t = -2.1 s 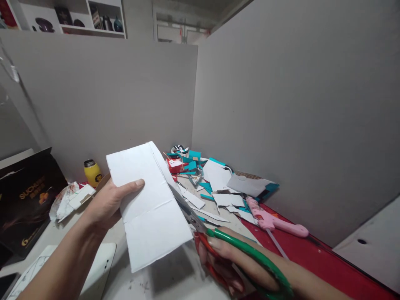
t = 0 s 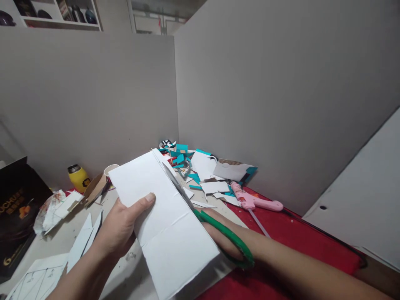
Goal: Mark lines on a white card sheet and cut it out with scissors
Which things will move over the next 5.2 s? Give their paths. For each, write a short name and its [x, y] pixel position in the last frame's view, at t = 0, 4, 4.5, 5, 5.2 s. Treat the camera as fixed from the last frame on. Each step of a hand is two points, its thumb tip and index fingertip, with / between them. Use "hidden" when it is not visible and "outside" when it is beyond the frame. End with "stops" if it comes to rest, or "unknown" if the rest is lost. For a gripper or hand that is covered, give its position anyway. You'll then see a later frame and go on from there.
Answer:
white card sheet: [161, 218] [177, 225] [178, 226] [176, 231] [167, 233]
green and orange handled scissors: hidden hidden [194, 207] [193, 207] [197, 188]
left hand: [156, 193]/[151, 179] [168, 204]/[168, 192] [170, 205]/[169, 193] [172, 210]/[174, 197] [164, 205]/[166, 198]

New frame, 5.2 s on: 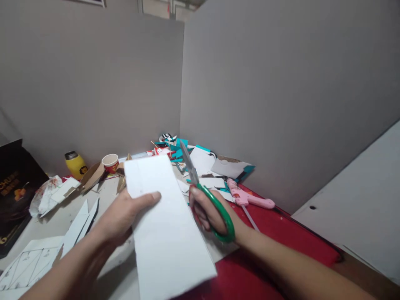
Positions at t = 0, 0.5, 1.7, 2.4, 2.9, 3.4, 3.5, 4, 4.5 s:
white card sheet: [164, 221] [118, 198] outside [169, 284] [168, 275] [165, 276] [165, 277] [163, 277] [164, 280]
green and orange handled scissors: [196, 181] [195, 178] [180, 237] [177, 223] [178, 229] [176, 245] [176, 247] [177, 236] [174, 249]
left hand: [163, 195]/[164, 189] [122, 182]/[119, 169] [144, 236]/[149, 221] [135, 235]/[132, 235] [131, 235]/[128, 236] [123, 235]/[118, 242] [123, 236]/[120, 241] [124, 236]/[119, 238] [120, 245]/[121, 244]
right hand: [192, 185]/[196, 210] [186, 193]/[201, 200] [189, 269]/[200, 261] [176, 243]/[187, 245] [179, 246]/[187, 242] [182, 249]/[182, 254] [187, 255]/[180, 260] [179, 249]/[182, 249] [187, 257]/[182, 259]

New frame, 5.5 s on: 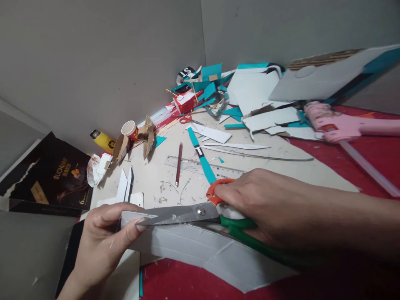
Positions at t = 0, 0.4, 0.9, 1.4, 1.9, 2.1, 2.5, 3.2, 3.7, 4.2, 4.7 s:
white card sheet: [203, 250] [204, 253] [203, 252] [202, 253] [202, 255] [200, 259] [204, 271] [210, 289] [218, 288] [220, 287] [220, 292]
green and orange handled scissors: [211, 212] [212, 214] [212, 214] [212, 214] [212, 214] [212, 212] [213, 210] [209, 208] [215, 216] [215, 219] [215, 222]
left hand: [145, 221]/[145, 221] [144, 224]/[144, 223] [143, 224]/[143, 223] [144, 223]/[144, 223] [142, 223]/[146, 226] [142, 224]/[146, 232] [139, 225]/[145, 233] [142, 221]/[142, 232] [132, 236]/[140, 245] [133, 246]/[140, 257] [132, 248]/[142, 257]
right hand: [225, 223]/[228, 212] [227, 226]/[227, 215] [221, 224]/[227, 216] [222, 222]/[224, 217] [219, 225]/[222, 216] [220, 222]/[222, 212] [224, 221]/[221, 208] [219, 228]/[225, 214] [241, 230]/[227, 217] [230, 233]/[228, 217] [224, 235]/[227, 221]

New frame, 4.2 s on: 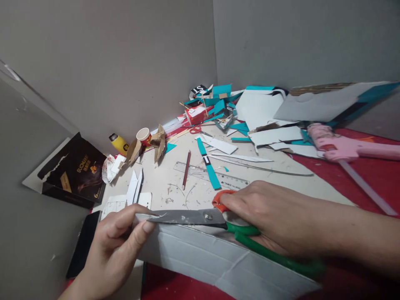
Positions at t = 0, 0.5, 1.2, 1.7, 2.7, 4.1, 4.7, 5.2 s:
white card sheet: [216, 260] [216, 263] [217, 262] [217, 264] [218, 267] [225, 267] [218, 259] [218, 255]
green and orange handled scissors: [217, 217] [216, 220] [216, 219] [214, 219] [216, 222] [214, 217] [215, 202] [214, 210]
left hand: [149, 223]/[153, 233] [147, 224]/[155, 232] [151, 223]/[155, 237] [150, 228]/[151, 240] [149, 226]/[154, 239] [156, 226]/[155, 241] [151, 214]/[155, 230] [155, 216]/[155, 232]
right hand: [230, 230]/[229, 218] [224, 231]/[228, 220] [228, 229]/[229, 224] [226, 232]/[226, 221] [223, 234]/[227, 223] [221, 229]/[228, 218] [221, 220]/[231, 212] [223, 220]/[221, 210]

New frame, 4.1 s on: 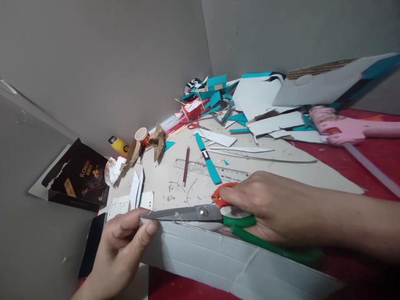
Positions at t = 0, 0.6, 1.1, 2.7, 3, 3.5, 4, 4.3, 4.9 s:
white card sheet: [225, 262] [216, 255] [217, 252] [219, 254] [218, 250] [187, 216] [164, 227] stops
green and orange handled scissors: [214, 212] [214, 197] [214, 206] [213, 217] [213, 216] [216, 176] [202, 194] [199, 206] [201, 197]
left hand: [155, 226]/[156, 241] [149, 215]/[155, 230] [154, 217]/[155, 232] [153, 219]/[156, 232] [153, 215]/[153, 233] [139, 180]/[145, 179] [116, 194]/[119, 186] [154, 210]/[162, 209] [128, 208]/[133, 204]
right hand: [222, 224]/[229, 213] [220, 215]/[231, 207] [223, 216]/[222, 205] [221, 227]/[224, 221] [222, 225]/[225, 225] [207, 191]/[218, 197] [209, 212]/[213, 204] [215, 217]/[208, 203] [201, 218]/[217, 214]

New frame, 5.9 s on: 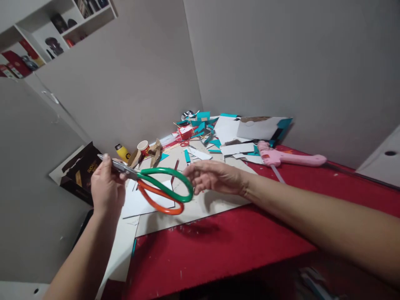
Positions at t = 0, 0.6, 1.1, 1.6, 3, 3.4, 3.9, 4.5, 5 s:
white card sheet: [145, 200] [145, 200] [145, 200] [159, 197] [155, 167] [151, 163] [123, 151] [136, 154] [159, 162]
green and orange handled scissors: [139, 176] [165, 179] [170, 168] [191, 159] [200, 156] [194, 159] [189, 168] [193, 165] [195, 169]
left hand: [114, 153]/[122, 165] [148, 155]/[153, 171] [153, 141]/[158, 158] [158, 179]/[157, 173] [178, 181]/[179, 178] [173, 178]/[170, 175] [142, 163]/[136, 155] [149, 163]/[148, 160] [170, 175]/[172, 172]
right hand: [190, 168]/[185, 178] [182, 191]/[180, 180] [181, 190]/[179, 173] [188, 174]/[193, 176] [182, 174]/[190, 172] [180, 176]/[188, 175] [182, 181]/[186, 185] [186, 173]/[190, 181] [181, 182]/[184, 178]

